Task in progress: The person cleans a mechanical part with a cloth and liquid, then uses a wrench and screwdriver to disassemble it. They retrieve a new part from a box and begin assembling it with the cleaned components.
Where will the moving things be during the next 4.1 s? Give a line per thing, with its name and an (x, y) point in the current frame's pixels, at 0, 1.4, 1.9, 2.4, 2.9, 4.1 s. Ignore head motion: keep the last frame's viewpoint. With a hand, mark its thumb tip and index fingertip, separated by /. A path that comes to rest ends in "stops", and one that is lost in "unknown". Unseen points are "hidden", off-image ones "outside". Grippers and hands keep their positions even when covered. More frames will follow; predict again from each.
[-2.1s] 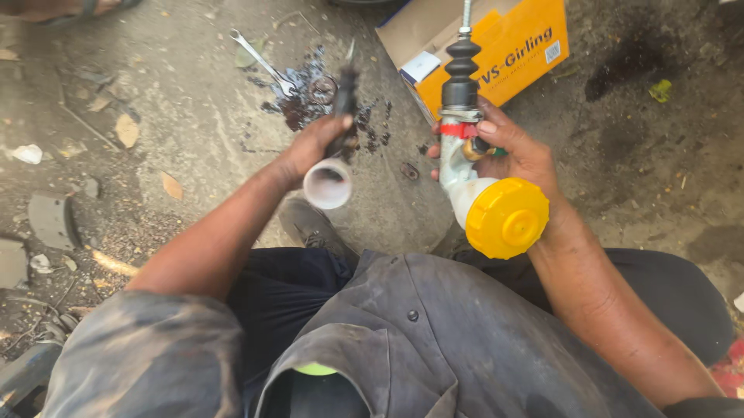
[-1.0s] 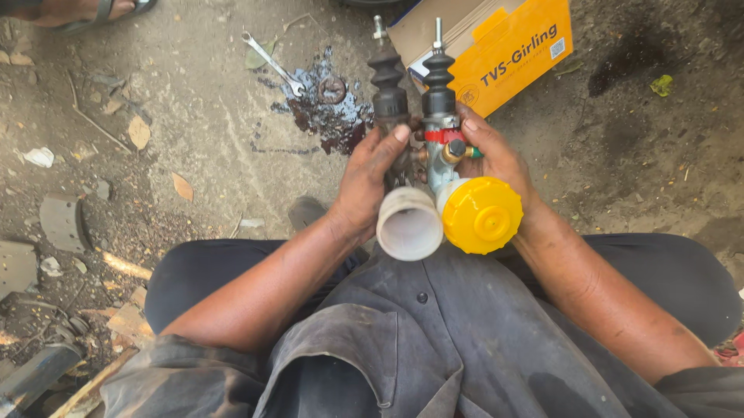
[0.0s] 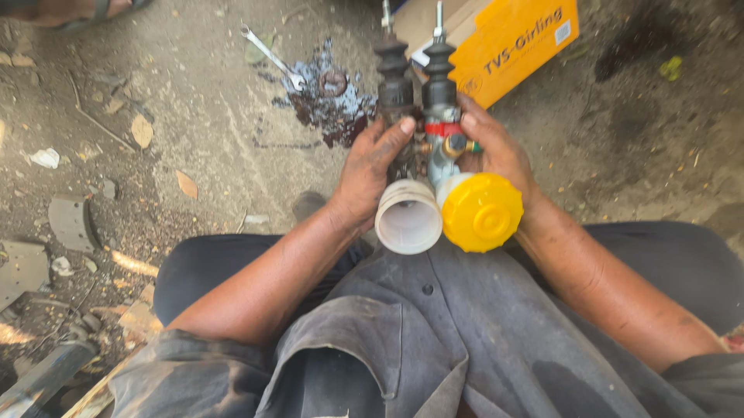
old dirty master cylinder with white reservoir: (401, 149) (411, 142) (261, 151) (267, 150) stops
new master cylinder with yellow cap: (446, 151) (462, 152) (451, 147) (399, 159) (358, 167) (371, 165)
left hand: (406, 123)/(421, 113) (418, 141)/(423, 95) (275, 140)/(249, 131) (411, 109)/(420, 96) (403, 102)/(398, 111) (441, 147)/(438, 124)
right hand: (468, 117)/(437, 90) (486, 125)/(466, 79) (470, 123)/(445, 105) (449, 129)/(431, 103) (425, 184)/(427, 163) (494, 131)/(482, 98)

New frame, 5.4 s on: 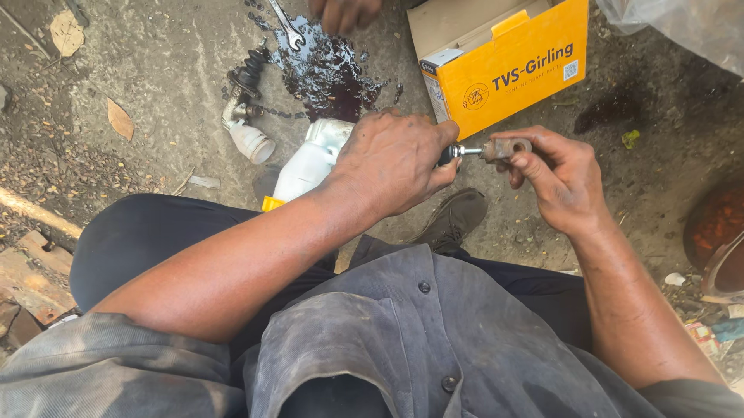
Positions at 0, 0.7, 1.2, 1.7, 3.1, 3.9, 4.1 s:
new master cylinder with yellow cap: (355, 157) (375, 164) (408, 173) (414, 173) (400, 149) (388, 151) (397, 152)
rusty U-shaped clevis fork: (506, 150) (513, 167) (529, 161) (523, 152) (568, 138) (540, 158) (543, 160)
left hand: (455, 163)/(436, 144) (467, 189)/(456, 155) (480, 175)/(473, 151) (473, 173)/(466, 159) (495, 162)/(479, 134) (476, 173)/(464, 143) (476, 175)/(466, 147)
right hand: (510, 154)/(500, 143) (536, 137)/(498, 155) (502, 175)/(546, 120) (499, 186)/(534, 109) (590, 178)/(556, 131) (523, 174)/(555, 132) (531, 196)/(570, 131)

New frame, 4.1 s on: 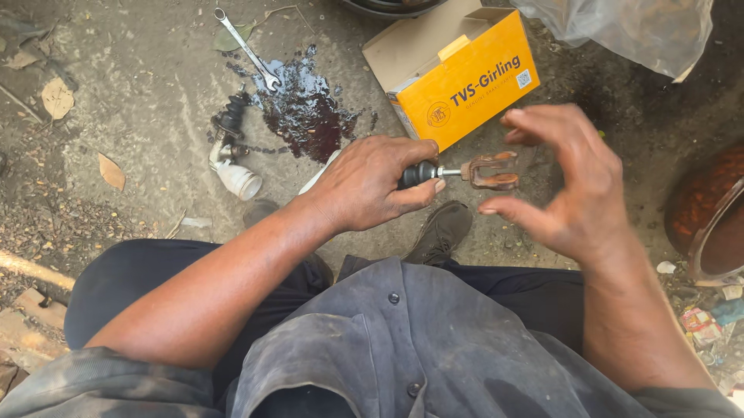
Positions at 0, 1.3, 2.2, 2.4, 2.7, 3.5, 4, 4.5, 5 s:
rusty U-shaped clevis fork: (492, 172) (472, 178) (468, 184) (474, 182) (465, 186) (473, 176) (471, 177) (463, 178) (464, 179)
left hand: (438, 190)/(429, 165) (425, 193)/(410, 175) (422, 195)/(407, 178) (422, 195)/(405, 179) (422, 194)/(405, 178) (425, 193)/(408, 177) (423, 191)/(404, 175) stops
right hand: (485, 205)/(511, 145) (475, 190)/(503, 163) (453, 209)/(477, 180) (469, 224)/(495, 154) (457, 202)/(480, 182) (477, 212)/(494, 144) (467, 212)/(489, 155) (460, 211)/(489, 174) (460, 215)/(493, 168)

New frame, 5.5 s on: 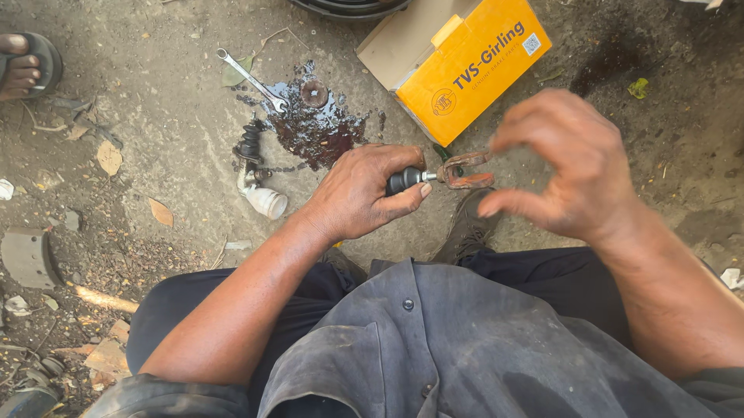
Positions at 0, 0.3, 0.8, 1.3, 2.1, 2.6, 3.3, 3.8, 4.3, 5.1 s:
left hand: (427, 192)/(409, 178) (427, 192)/(409, 178) (429, 195)/(411, 180) (427, 196)/(413, 181) (429, 200)/(417, 181) (431, 198)/(420, 181) (435, 199)/(429, 181) (433, 198)/(423, 182) stops
right hand: (471, 205)/(495, 156) (467, 208)/(483, 166) (465, 213)/(477, 161) (463, 210)/(466, 161) (461, 225)/(472, 161) (472, 218)/(473, 154) (473, 203)/(497, 157) (470, 215)/(481, 162) (474, 208)/(464, 156) (475, 189)/(487, 175)

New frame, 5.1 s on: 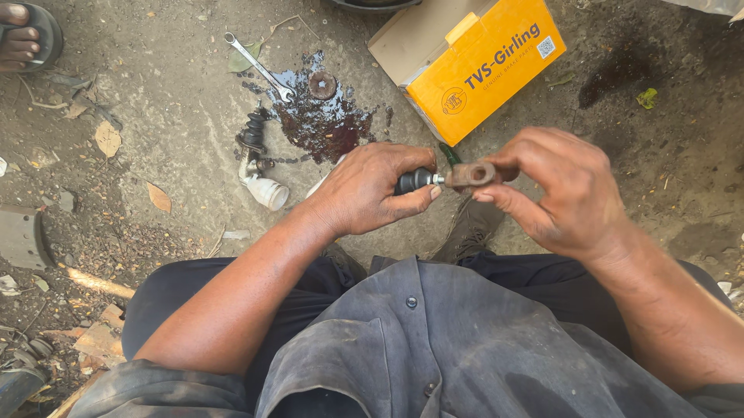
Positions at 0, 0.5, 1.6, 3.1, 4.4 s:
right hand: (483, 188)/(496, 175) (488, 198)/(473, 157) (470, 185)/(497, 173) (484, 159)/(483, 191) (476, 171)/(486, 182)

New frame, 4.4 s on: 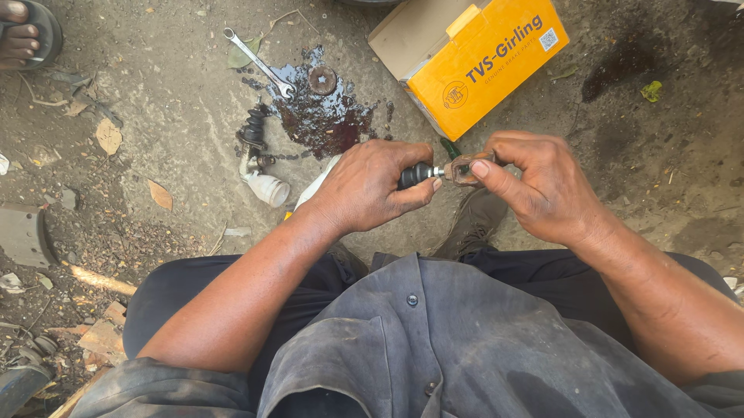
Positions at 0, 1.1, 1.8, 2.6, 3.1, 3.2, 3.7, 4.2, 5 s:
new master cylinder with yellow cap: (360, 183) (365, 212) (367, 223) stops
rusty U-shaped clevis fork: (468, 171) (460, 139) (463, 140) (461, 142) (462, 143) (456, 141) (460, 140) (458, 133) (459, 134)
left hand: (435, 186)/(422, 170) (431, 198)/(414, 168) (435, 201)/(428, 189) (432, 208)/(424, 198) (431, 206)/(428, 195) (432, 207)/(429, 196) (429, 203)/(422, 193) stops
right hand: (477, 167)/(488, 178) (464, 154)/(453, 133) (447, 168)/(448, 149) (443, 177)/(435, 145) (440, 172)/(432, 149) (441, 165)/(436, 151) (442, 162)/(433, 146) (438, 172)/(436, 143) (441, 172)/(435, 145)

